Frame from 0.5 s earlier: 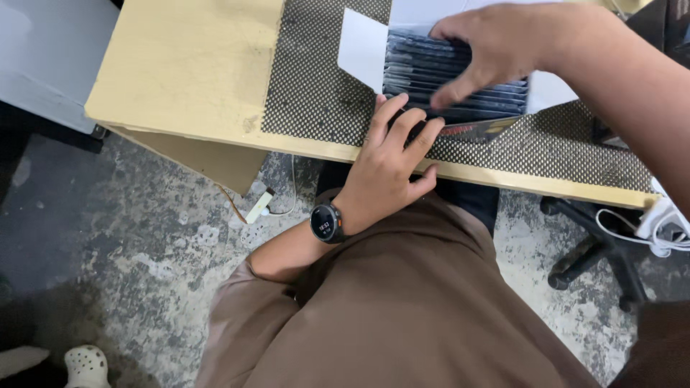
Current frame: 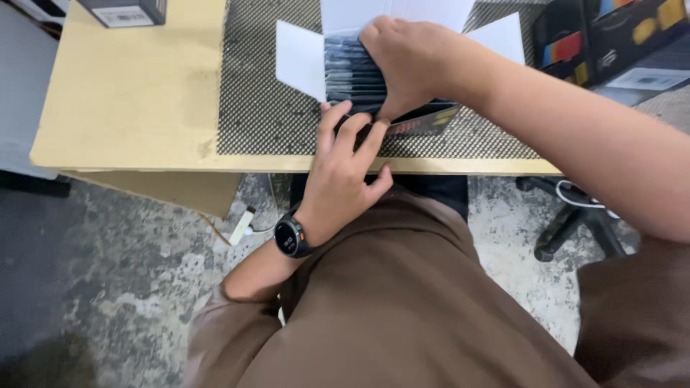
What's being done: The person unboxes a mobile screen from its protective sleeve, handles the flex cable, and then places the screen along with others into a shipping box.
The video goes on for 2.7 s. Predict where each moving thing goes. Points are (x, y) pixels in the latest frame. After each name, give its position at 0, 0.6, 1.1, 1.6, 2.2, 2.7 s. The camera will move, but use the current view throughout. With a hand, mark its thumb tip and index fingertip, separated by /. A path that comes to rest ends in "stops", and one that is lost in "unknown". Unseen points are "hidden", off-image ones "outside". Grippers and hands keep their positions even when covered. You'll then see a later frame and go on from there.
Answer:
black cardboard product box with white flaps: (394, 84) (400, 77) (430, 28) (365, 20) (285, 32) (174, 62)
stack of dark screen sleeves with gold print: (377, 75) (382, 72) (416, 50) (451, 27) (397, 51) (249, 48)
left hand: (385, 166)/(386, 128) (380, 153)/(383, 118) (409, 37)/outside outside outside (135, 36)/(143, 34)
right hand: (380, 125)/(375, 54) (385, 116)/(372, 44) outside outside outside outside/(237, 24)

